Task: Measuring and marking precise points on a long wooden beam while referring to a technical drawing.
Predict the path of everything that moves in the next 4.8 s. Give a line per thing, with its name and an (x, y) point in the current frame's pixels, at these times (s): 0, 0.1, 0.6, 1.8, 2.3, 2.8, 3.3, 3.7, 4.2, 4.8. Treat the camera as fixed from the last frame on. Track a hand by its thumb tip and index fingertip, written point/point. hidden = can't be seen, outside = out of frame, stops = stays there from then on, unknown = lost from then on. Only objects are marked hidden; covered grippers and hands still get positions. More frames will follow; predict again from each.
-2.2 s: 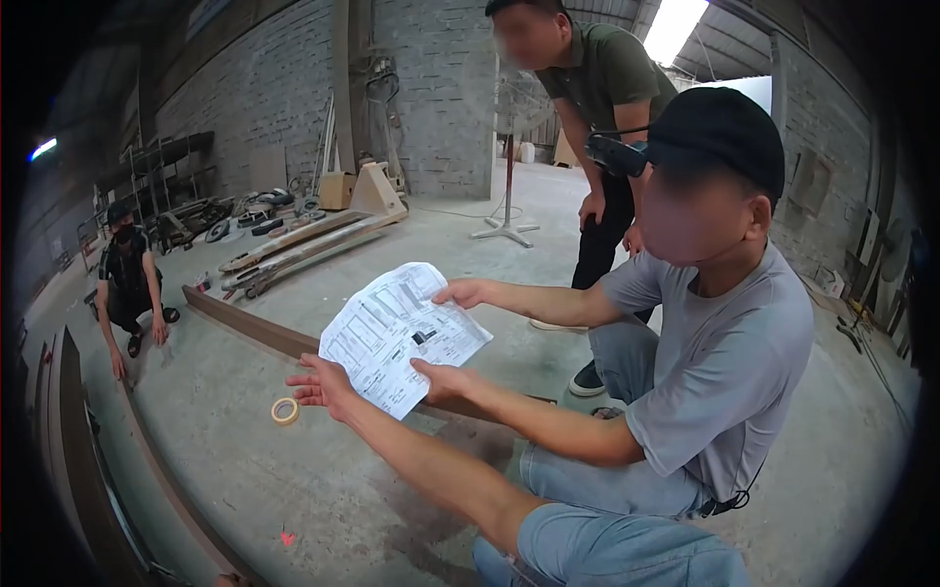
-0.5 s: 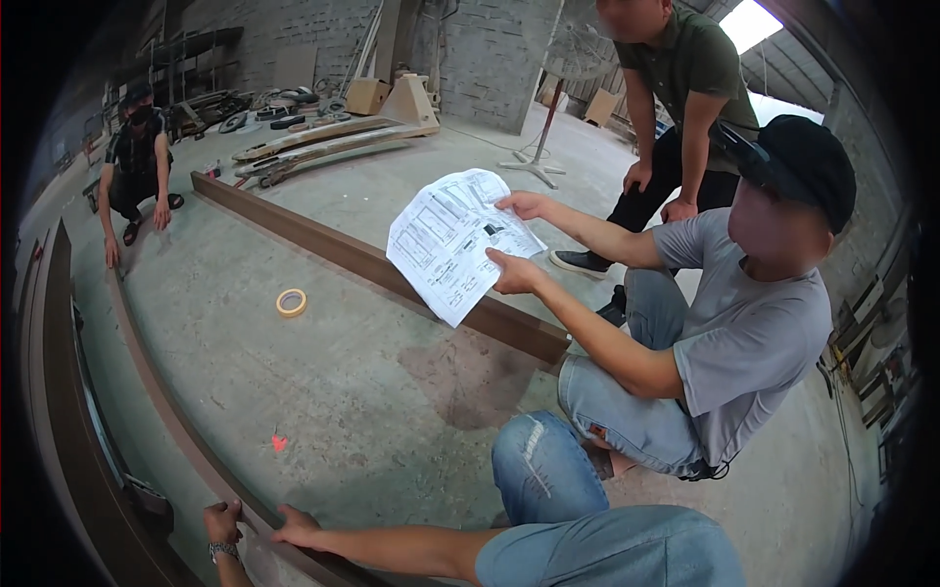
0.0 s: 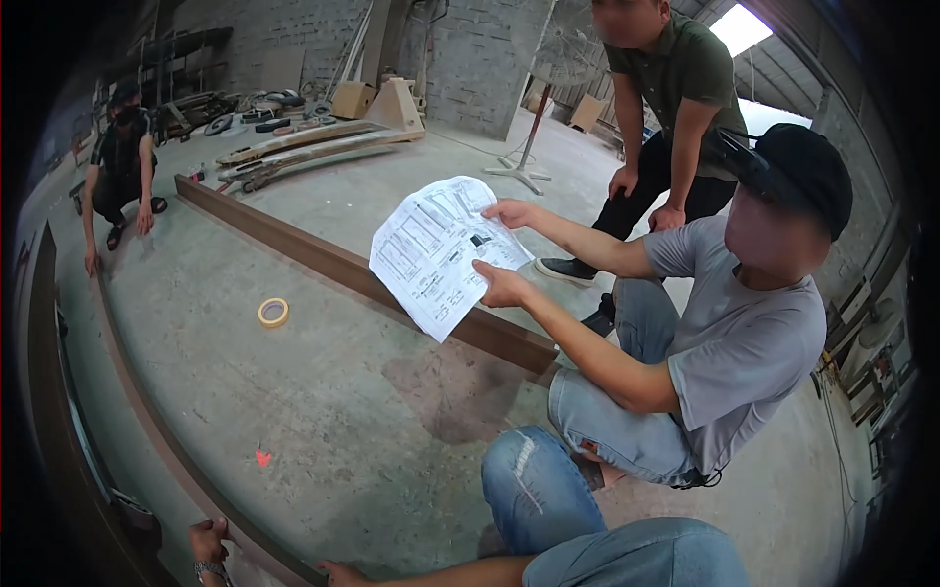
left hand: (220, 520)/(221, 529) (219, 520)/(221, 530) (219, 522)/(219, 537) (212, 521)/(204, 524) (223, 521)/(213, 522) (216, 522)/(203, 521) (217, 529)/(211, 534) (210, 521)/(204, 527) stops
right hand: outside/(327, 561) (297, 563)/(298, 531) (345, 327)/(358, 291) (223, 449)/(236, 468) (289, 312)/(285, 324) (292, 309)/(293, 327) (328, 355)/(336, 366) (324, 360)/(329, 366) (322, 369)/(328, 373) (322, 371)/(326, 375)

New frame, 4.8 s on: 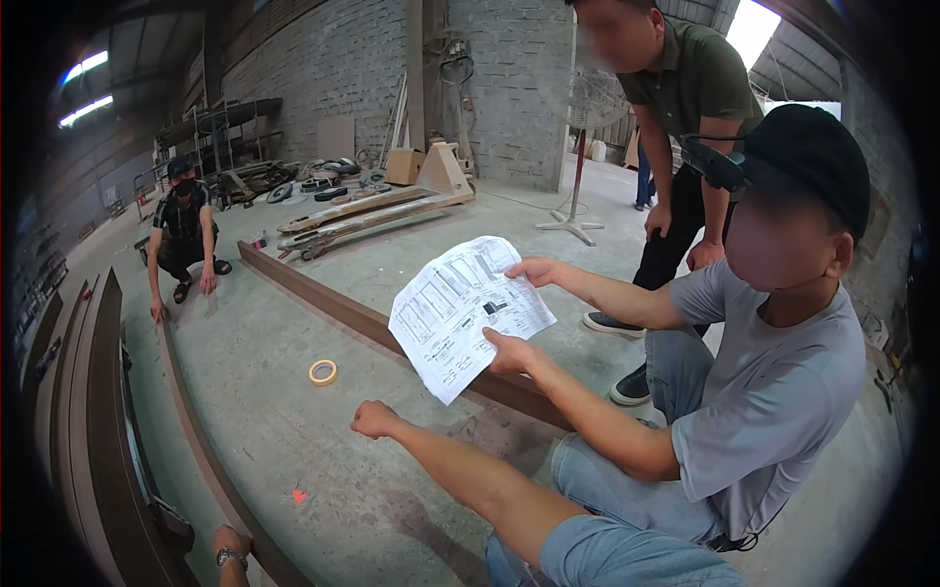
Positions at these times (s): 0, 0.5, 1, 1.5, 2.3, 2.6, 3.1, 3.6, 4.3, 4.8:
left hand: (245, 541)/(234, 539) (249, 541)/(236, 538) (248, 541)/(235, 541) (246, 541)/(234, 542) outside/(243, 559) stops
right hand: (355, 426)/(360, 429) (354, 431)/(359, 433) (358, 433)/(363, 436) (352, 433)/(354, 432) (321, 458)/(323, 457) (323, 452)/(325, 452) (329, 445)/(332, 447) (329, 446)/(332, 446) (329, 447)/(332, 447) (331, 436)/(335, 431)

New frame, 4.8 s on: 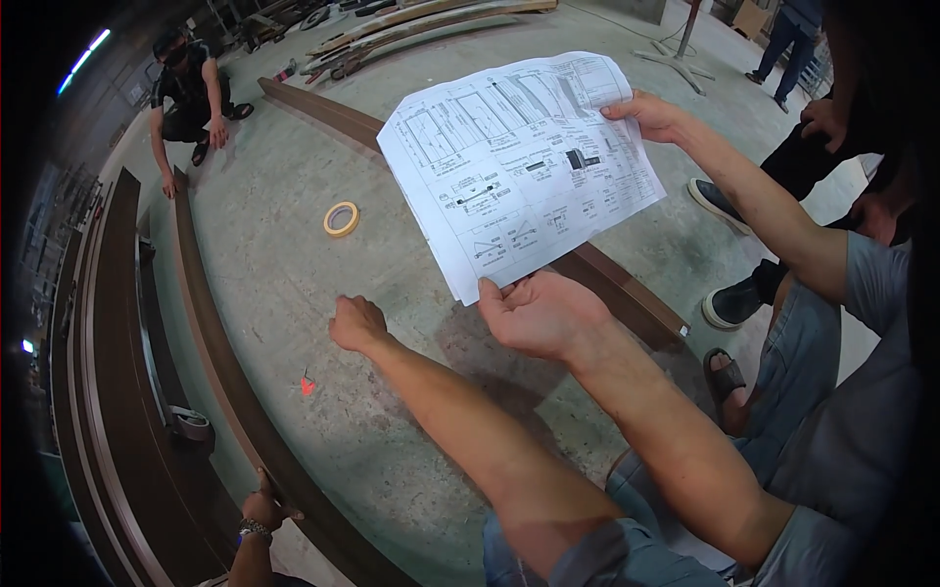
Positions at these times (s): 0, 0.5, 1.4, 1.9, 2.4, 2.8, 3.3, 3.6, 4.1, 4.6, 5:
left hand: (300, 519)/(251, 466) (303, 520)/(252, 467) (304, 515)/(254, 462) (302, 515)/(251, 462) (299, 514)/(250, 463) (301, 513)/(252, 460) (301, 513)/(251, 460) (301, 514)/(253, 464) (303, 502)/(257, 461) (298, 489)/(269, 475) (291, 492)/(276, 482)
right hand: (335, 322)/(343, 311) (275, 196)/(322, 182) (286, 228)/(341, 218) (275, 239)/(326, 222) (268, 250)/(311, 225) (265, 258)/(306, 239) (261, 261)/(302, 237) (259, 257)/(301, 228) (237, 276)/(278, 246) (179, 337)/(208, 325) (218, 333)/(241, 321)

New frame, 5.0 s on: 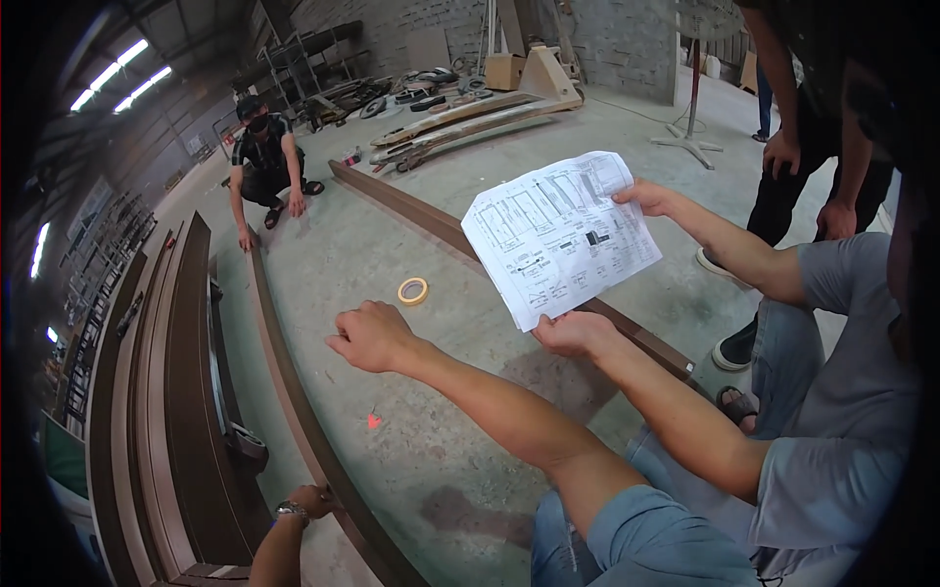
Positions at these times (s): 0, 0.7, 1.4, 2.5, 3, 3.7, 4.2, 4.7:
left hand: (341, 510)/(327, 501) (294, 485)/(275, 469) (312, 491)/(296, 479) (342, 500)/(327, 500) stops
right hand: (335, 342)/(351, 339) (423, 375)/(425, 378) (417, 371)/(418, 376) (419, 364)/(427, 373) stops

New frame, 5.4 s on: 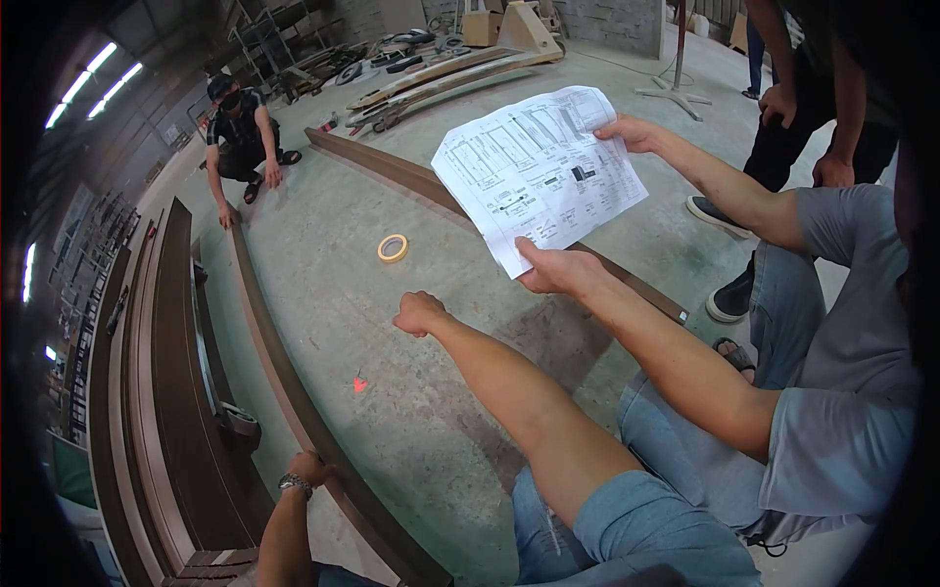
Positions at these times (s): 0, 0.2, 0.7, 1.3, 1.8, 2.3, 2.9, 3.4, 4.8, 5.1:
blue marker pen: hidden hidden hidden hidden hidden hidden hidden hidden (381, 240) (375, 212)
left hand: (334, 469)/(317, 473) (334, 469)/(318, 474) (334, 469)/(317, 473) (334, 468)/(319, 473) (334, 469)/(318, 473) (334, 469)/(319, 474) (332, 454)/(319, 439) (327, 413)/(319, 398) (338, 303)/(348, 309) (371, 233)/(375, 235)
right hand: (403, 320)/(412, 330) (404, 320)/(413, 330) (405, 321)/(415, 331) (405, 320)/(414, 330) (406, 320)/(415, 329) (408, 322)/(417, 332) (588, 324)/(599, 332) (479, 380)/(489, 367) (361, 235)/(371, 237) (368, 207)/(377, 205)

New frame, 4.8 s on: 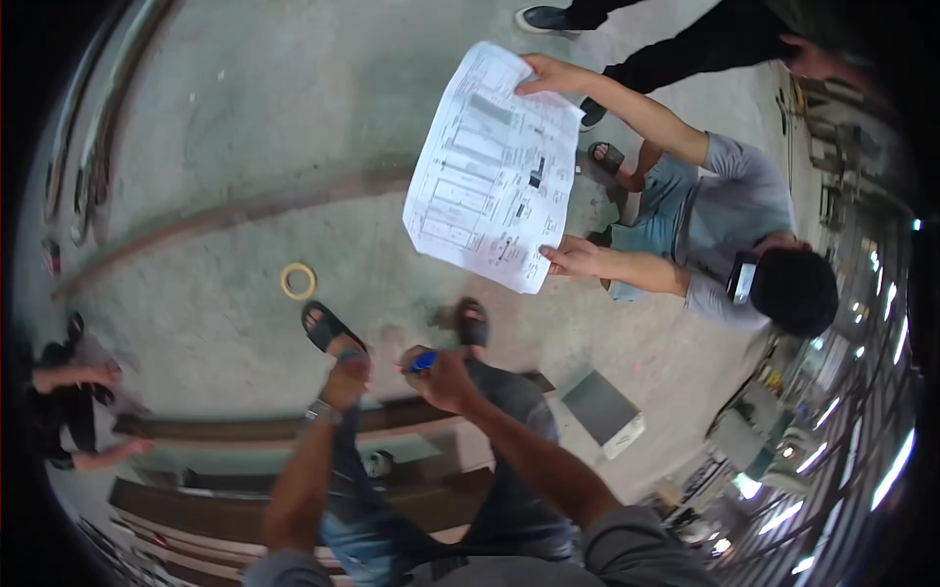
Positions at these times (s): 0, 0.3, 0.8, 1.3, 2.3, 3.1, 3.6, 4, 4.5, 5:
long brown wooden beam: (294, 198) (294, 198) (324, 190) (330, 184) (303, 192) (327, 183) (327, 185) (327, 180) (332, 178) (323, 193)
blue marker pen: (421, 361) (375, 350) (371, 330) (378, 328) (377, 286) (362, 168) (350, 160) (356, 159) (376, 143) (364, 152)
left hand: (364, 380)/(367, 372) (287, 315)/(281, 307) (286, 223)/(274, 201) (299, 203)/(299, 175) (292, 199)/(292, 195) (287, 199)/(285, 185) (305, 194)/(293, 171) (303, 190)/(292, 173) (304, 193)/(292, 177) (123, 172)/(106, 191)
right hand: (409, 376)/(409, 366) (364, 355)/(362, 343) (376, 342)/(361, 315) (385, 340)/(368, 320) (378, 293)/(358, 275) (368, 186)/(364, 171) (353, 181)/(348, 162) (361, 179)/(351, 160) (373, 164)/(368, 144) (362, 160)/(366, 145)

